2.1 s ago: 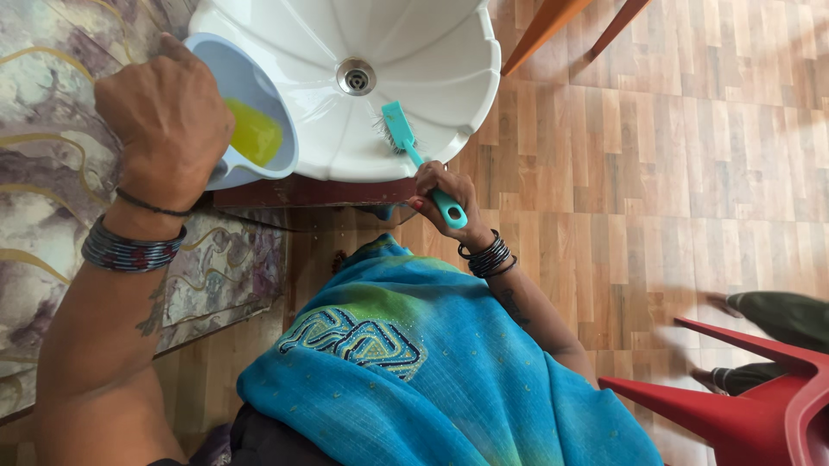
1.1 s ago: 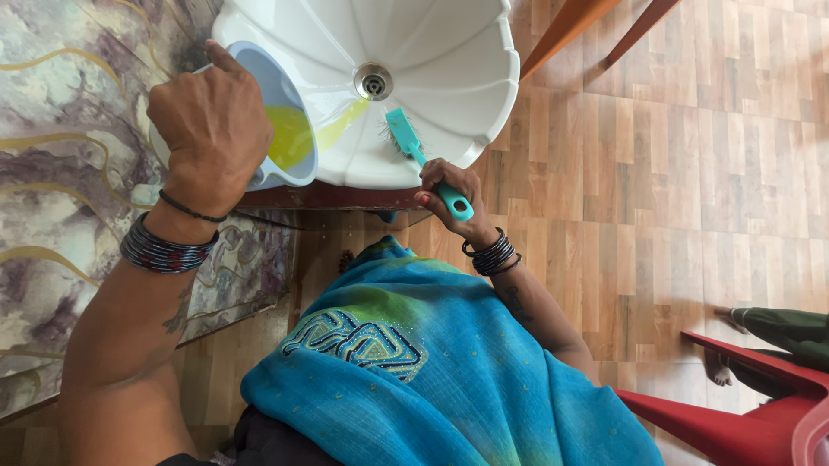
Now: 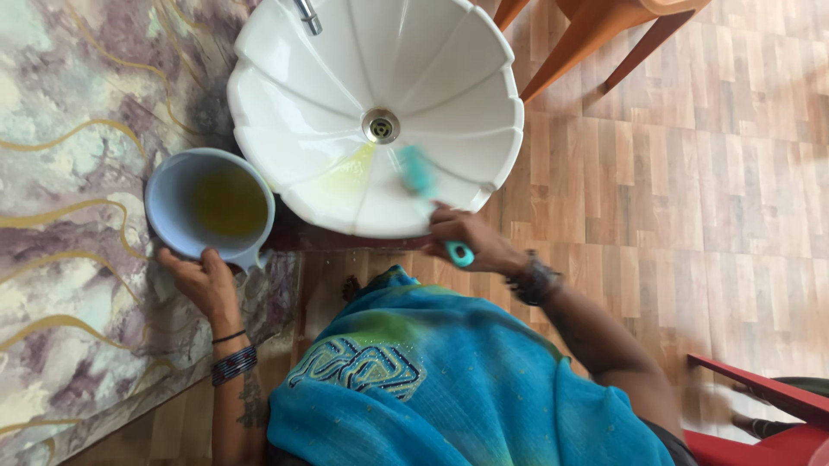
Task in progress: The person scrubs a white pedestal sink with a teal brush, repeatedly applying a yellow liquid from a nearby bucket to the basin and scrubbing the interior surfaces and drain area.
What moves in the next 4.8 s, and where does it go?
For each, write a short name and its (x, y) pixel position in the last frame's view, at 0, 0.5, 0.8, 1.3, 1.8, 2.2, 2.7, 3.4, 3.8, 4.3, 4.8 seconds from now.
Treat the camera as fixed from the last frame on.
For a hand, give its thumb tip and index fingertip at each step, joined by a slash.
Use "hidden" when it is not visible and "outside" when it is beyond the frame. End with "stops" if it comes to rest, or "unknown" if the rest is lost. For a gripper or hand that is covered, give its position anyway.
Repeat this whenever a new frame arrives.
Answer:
teal scrub brush: (434, 207) (349, 206) (390, 90) (332, 94) (390, 194) (357, 164) (389, 146) (430, 186) (437, 141) (429, 148) (430, 173)
left hand: (204, 251)/(165, 243) (205, 256)/(172, 244) (204, 255)/(168, 244) (220, 263)/(220, 249) (215, 264)/(210, 255) (192, 255)/(192, 256) (202, 261)/(154, 259) (428, 194)/(434, 129) (491, 199)/(490, 146) (487, 170)/(483, 154) (464, 198)/(459, 185)
right hand: (425, 249)/(429, 245) (360, 250)/(366, 243) (373, 154)/(384, 150) (334, 153)/(341, 150) (396, 240)/(404, 237) (355, 215)/(364, 206) (374, 178)/(394, 179) (407, 215)/(408, 203) (434, 201)/(431, 178) (436, 204)/(432, 181) (419, 219)/(409, 194)

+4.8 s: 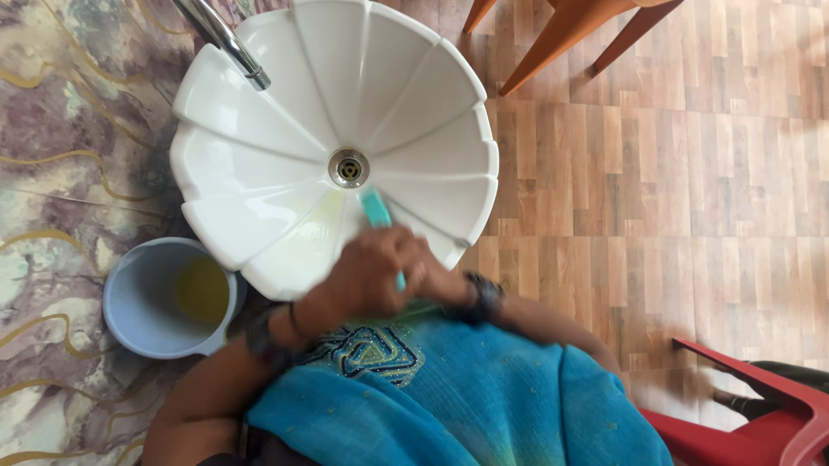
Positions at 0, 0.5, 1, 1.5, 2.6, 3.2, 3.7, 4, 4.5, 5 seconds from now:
teal scrub brush: (386, 236) (379, 257) (385, 266) (392, 203) (396, 208) (372, 222) (362, 164) (361, 128) (336, 188) (346, 203)
left hand: (421, 272)/(415, 255) (395, 293)/(397, 255) (411, 308)/(413, 262) (424, 246)/(427, 225) (415, 283)/(422, 238) (383, 289)/(411, 252) (356, 226)/(391, 199) (357, 201)/(391, 170) (355, 250)/(381, 207) (366, 265)/(396, 224)
right hand: (383, 279)/(370, 253) (365, 299)/(351, 281) (385, 311)/(368, 289) (409, 256)/(401, 229) (384, 256)/(373, 239) (376, 260)/(367, 235) (350, 206)/(342, 187) (345, 186)/(334, 164) (332, 237)/(318, 220) (347, 253)/(334, 231)

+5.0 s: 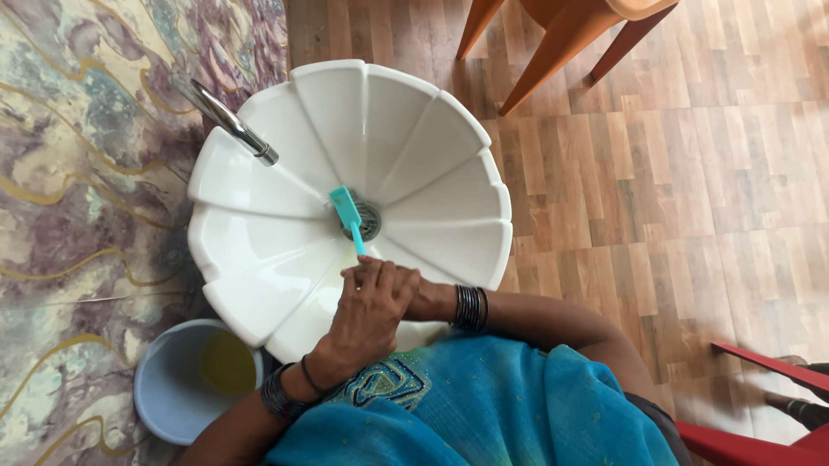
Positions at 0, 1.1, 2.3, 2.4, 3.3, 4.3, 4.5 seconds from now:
teal scrub brush: (360, 249) (352, 258) (386, 248) (390, 254) (413, 175) (424, 174) (420, 185)
left hand: (386, 307)/(411, 264) (375, 312)/(387, 278) (396, 301)/(416, 277) (401, 308)/(422, 280) (415, 245)/(444, 224) (423, 244)/(450, 216) (417, 255)/(449, 230)
right hand: (366, 296)/(351, 276) (352, 306)/(335, 284) (385, 290)/(373, 265) (387, 291)/(375, 267) (395, 235)/(389, 211) (415, 235)/(408, 209) (407, 256)/(400, 234)

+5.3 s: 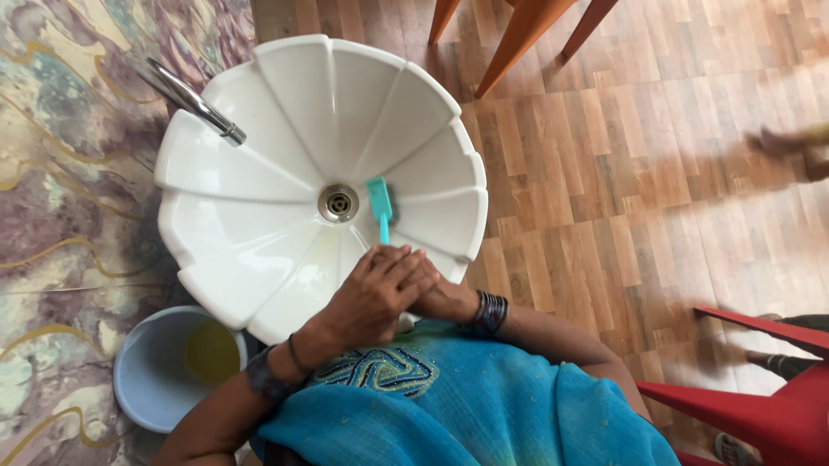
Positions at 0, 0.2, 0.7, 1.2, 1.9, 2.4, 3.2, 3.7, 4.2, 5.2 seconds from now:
teal scrub brush: (385, 239) (374, 147) (358, 191) (356, 221) (329, 168) (337, 226) (316, 134) (361, 174) (377, 240) (401, 225)
left hand: (404, 306)/(429, 265) (388, 216)/(410, 187) (378, 250)/(401, 221) (377, 268)/(402, 239) (368, 226)/(385, 194) (372, 279)/(393, 242) (361, 203)/(373, 173) (384, 236)/(402, 206) (402, 298)/(425, 263) (404, 280)/(435, 245)
right hand: (387, 275)/(376, 248) (369, 206)/(361, 180) (356, 241)/(344, 216) (359, 267)/(345, 244) (335, 223)/(322, 199) (345, 275)/(327, 254) (326, 197)/(314, 170) (358, 228)/(347, 205) (378, 287)/(364, 265) (397, 273)/(390, 252)

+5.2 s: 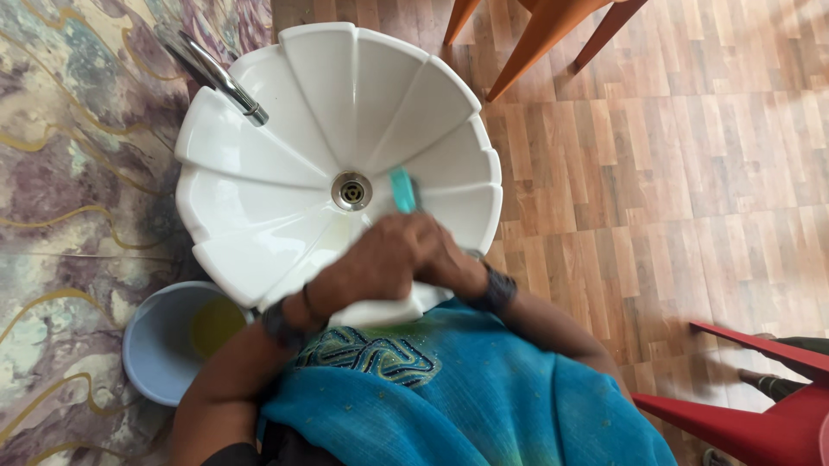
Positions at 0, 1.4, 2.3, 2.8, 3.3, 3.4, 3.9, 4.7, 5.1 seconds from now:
teal scrub brush: (411, 217) (431, 262) (380, 187) (377, 221) (378, 260) (369, 227) (376, 232) (361, 204) (369, 249)
left hand: (411, 270)/(445, 238) (452, 301)/(472, 297) (440, 200)/(454, 188) (442, 243)/(460, 225) (438, 275)/(456, 257) (437, 243)/(450, 228) (431, 258)/(451, 240) (420, 215)/(434, 199) (421, 266)/(442, 244)
right hand: (402, 265)/(397, 245) (412, 277)/(406, 259) (391, 236)/(385, 216) (387, 244)/(381, 224) (395, 267)/(388, 247) (386, 249)/(380, 229) (390, 268)/(380, 256) (377, 256)/(369, 239) (389, 280)/(383, 261)

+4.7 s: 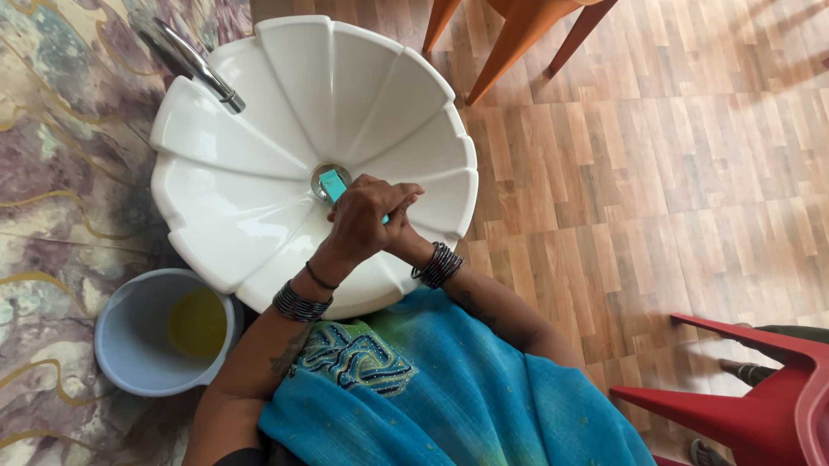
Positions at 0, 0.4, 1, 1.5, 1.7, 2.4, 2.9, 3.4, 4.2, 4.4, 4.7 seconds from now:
teal scrub brush: (354, 203) (363, 246) (386, 242) (427, 268) (365, 221) (359, 217) (381, 237) (391, 284) (362, 228) (357, 227) (377, 265)
left hand: (411, 210)/(424, 193) (413, 258)/(433, 236) (429, 266)/(451, 245) (452, 303)/(471, 288) (423, 241)/(436, 225) (413, 238)/(428, 218) (433, 263)/(450, 250) (433, 321)/(450, 310) (417, 255)/(434, 240) (414, 249)/(432, 232) (423, 290)/(444, 277)
right hand: (371, 256)/(363, 240) (383, 279)/(377, 262) (399, 285)/(391, 271) (392, 295)/(384, 279) (383, 261)/(376, 247) (375, 254)/(368, 240) (378, 276)/(370, 261) (402, 300)/(391, 287) (373, 264)/(368, 249) (368, 260)/(361, 245) (394, 292)/(387, 279)

